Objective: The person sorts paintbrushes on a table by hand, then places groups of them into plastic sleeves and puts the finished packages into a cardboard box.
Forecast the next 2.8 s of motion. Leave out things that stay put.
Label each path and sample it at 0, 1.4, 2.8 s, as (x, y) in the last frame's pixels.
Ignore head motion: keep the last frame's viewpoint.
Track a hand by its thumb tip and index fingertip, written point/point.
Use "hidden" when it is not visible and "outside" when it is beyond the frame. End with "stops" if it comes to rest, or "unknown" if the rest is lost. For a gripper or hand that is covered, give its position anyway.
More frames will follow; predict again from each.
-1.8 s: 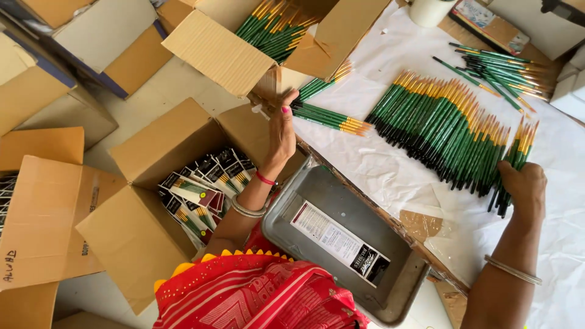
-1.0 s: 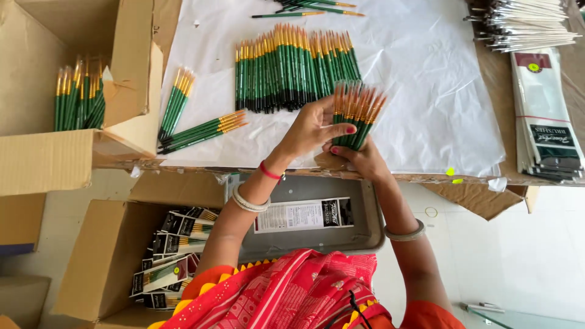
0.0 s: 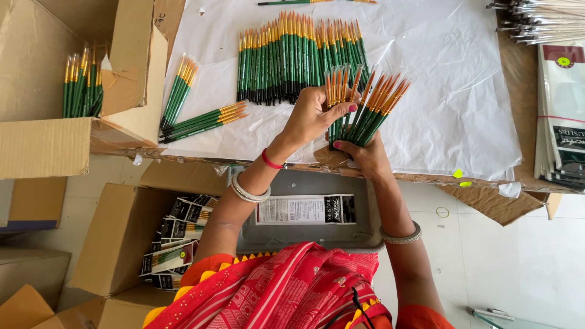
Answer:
bunch of green paintbrushes: (362, 113) (358, 111) (382, 121)
left hand: (354, 107)/(356, 99) (341, 115)/(339, 107) (301, 93)/(308, 98)
right hand: (335, 144)/(336, 129) (334, 143)/(333, 132) (348, 144)/(347, 134)

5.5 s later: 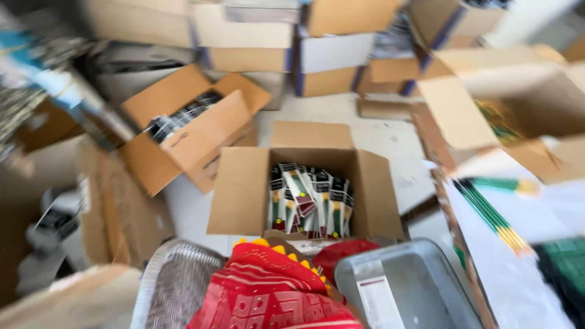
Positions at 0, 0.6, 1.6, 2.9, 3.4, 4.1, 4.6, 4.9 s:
left hand: outside (559, 278)/(568, 278) outside outside outside outside outside outside
right hand: (528, 304)/(530, 298) (535, 309)/(542, 302) (526, 296)/(532, 291) (533, 311)/(535, 304) (526, 305)/(529, 297) (523, 305)/(532, 295) (527, 307)/(531, 297) (516, 311)/(518, 300)

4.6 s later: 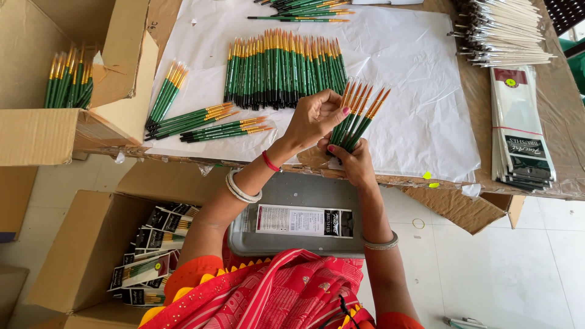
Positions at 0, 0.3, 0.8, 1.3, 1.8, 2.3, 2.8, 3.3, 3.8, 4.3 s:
bunch of green paintbrushes: (355, 121) (350, 139) (355, 141) (351, 127) (347, 128) (347, 123) (346, 133) (348, 128) (343, 127) (333, 121)
single green paintbrush: hidden (316, 50) (322, 15) hidden hidden hidden hidden hidden hidden hidden
left hand: (346, 110)/(345, 108) (308, 36)/(314, 37) (348, 1)/outside (363, 127)/(364, 119) (359, 124)/(367, 119) (357, 125)/(364, 115) (342, 23)/(351, 22) (361, 45)/(382, 67) (363, 122)/(373, 121) (351, 114)/(344, 128)
right hand: (331, 145)/(326, 138) (331, 155)/(324, 149) (333, 157)/(326, 154) (326, 149)/(320, 147) (326, 149)/(320, 145) (326, 149)/(324, 147) (328, 153)/(326, 150) (330, 151)/(327, 147) (324, 151)/(323, 147) (321, 157)/(324, 147)

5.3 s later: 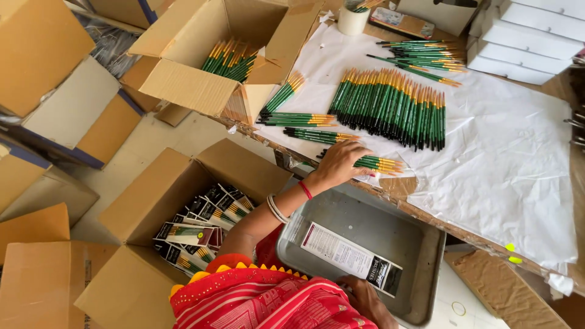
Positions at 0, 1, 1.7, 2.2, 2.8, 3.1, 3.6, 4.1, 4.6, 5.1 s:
bunch of green paintbrushes: hidden (434, 112) (474, 180) (476, 176) (475, 179) (474, 179) (474, 179) (529, 200) (518, 190) (466, 181)
small bunch of green paintbrushes: hidden hidden hidden hidden hidden hidden outside (525, 157) (463, 170) (461, 164)
left hand: (374, 174)/(371, 152) (348, 284)/(346, 280) (356, 284)/(361, 279) (477, 175)/(485, 164) (472, 168)/(475, 165) (470, 168)/(473, 163) (469, 158)/(475, 160) (454, 167)/(451, 153) (421, 184)/(405, 171) (419, 183)/(418, 160)
right hand: (340, 293)/(338, 286) (422, 103)/(452, 99) (440, 186)/(440, 182) (429, 189)/(432, 179) (428, 189)/(437, 175) (422, 189)/(432, 175) (423, 190)/(430, 176) (479, 188)/(466, 187) (494, 202)/(472, 184) (441, 191)/(436, 187)

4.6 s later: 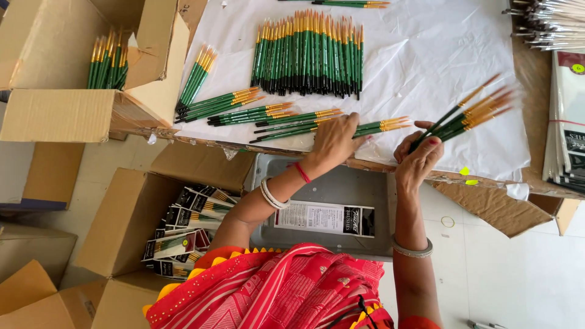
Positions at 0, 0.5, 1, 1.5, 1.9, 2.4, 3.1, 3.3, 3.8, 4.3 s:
bunch of green paintbrushes: (460, 120) (409, 124) (401, 120) (399, 118) (399, 117) (386, 112) (415, 131) (418, 130) (422, 143) (422, 143)
small bunch of green paintbrushes: (367, 129) (351, 136) stops
single green paintbrush: hidden hidden hidden hidden hidden (422, 119) (539, 121) (542, 121) (397, 85) hidden
left hand: (372, 138)/(354, 128) (368, 138)/(360, 114) (425, 122)/(427, 108) (419, 111)/(431, 104) (415, 113)/(426, 104) (414, 113)/(412, 107) (427, 143)/(410, 125) (429, 140)/(416, 120) (308, 137)/(316, 138) (302, 131)/(311, 135)
right hand: (438, 140)/(417, 125) (389, 141)/(383, 138) (374, 148)/(373, 143) (373, 149)/(369, 141) (373, 149)/(368, 140) (374, 148)/(373, 135) (528, 124)/(503, 118) (528, 124)/(503, 121) (393, 98)/(396, 103) (358, 65)/(367, 61)

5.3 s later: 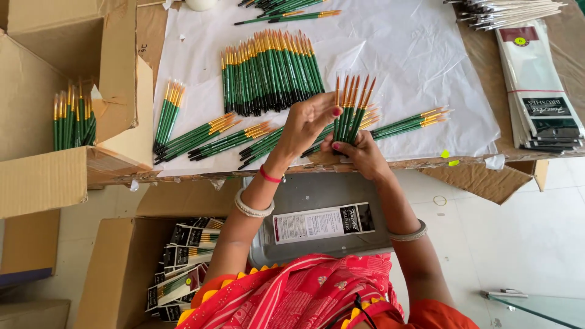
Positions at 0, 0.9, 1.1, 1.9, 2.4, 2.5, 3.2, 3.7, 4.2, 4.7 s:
small bunch of green paintbrushes: (350, 113) (345, 114) (345, 115) (334, 126) (433, 87) (435, 89) (430, 80) stops
single green paintbrush: hidden hidden hidden (465, 108) (515, 103) (520, 97) (447, 82) hidden hidden hidden
bunch of green paintbrushes: hidden hidden hidden hidden hidden hidden hidden (310, 65) (318, 35) (364, 111)
left hand: (333, 106)/(340, 93) (359, 111)/(360, 99) (360, 108)/(357, 102) (342, 120)/(334, 128) (434, 98)/(424, 79) (430, 98)/(441, 76) (327, 255)/(332, 247) (336, 252)/(352, 250) (335, 256)/(345, 247) (335, 125)/(338, 112)
right hand: (335, 144)/(327, 141) (331, 150)/(326, 140) (331, 150)/(326, 140) (427, 119)/(424, 105) (503, 106)/(488, 107) (502, 105)/(488, 107) (435, 89)/(435, 91) (302, 66)/(318, 55) (321, 58)/(322, 47) (345, 134)/(341, 129)

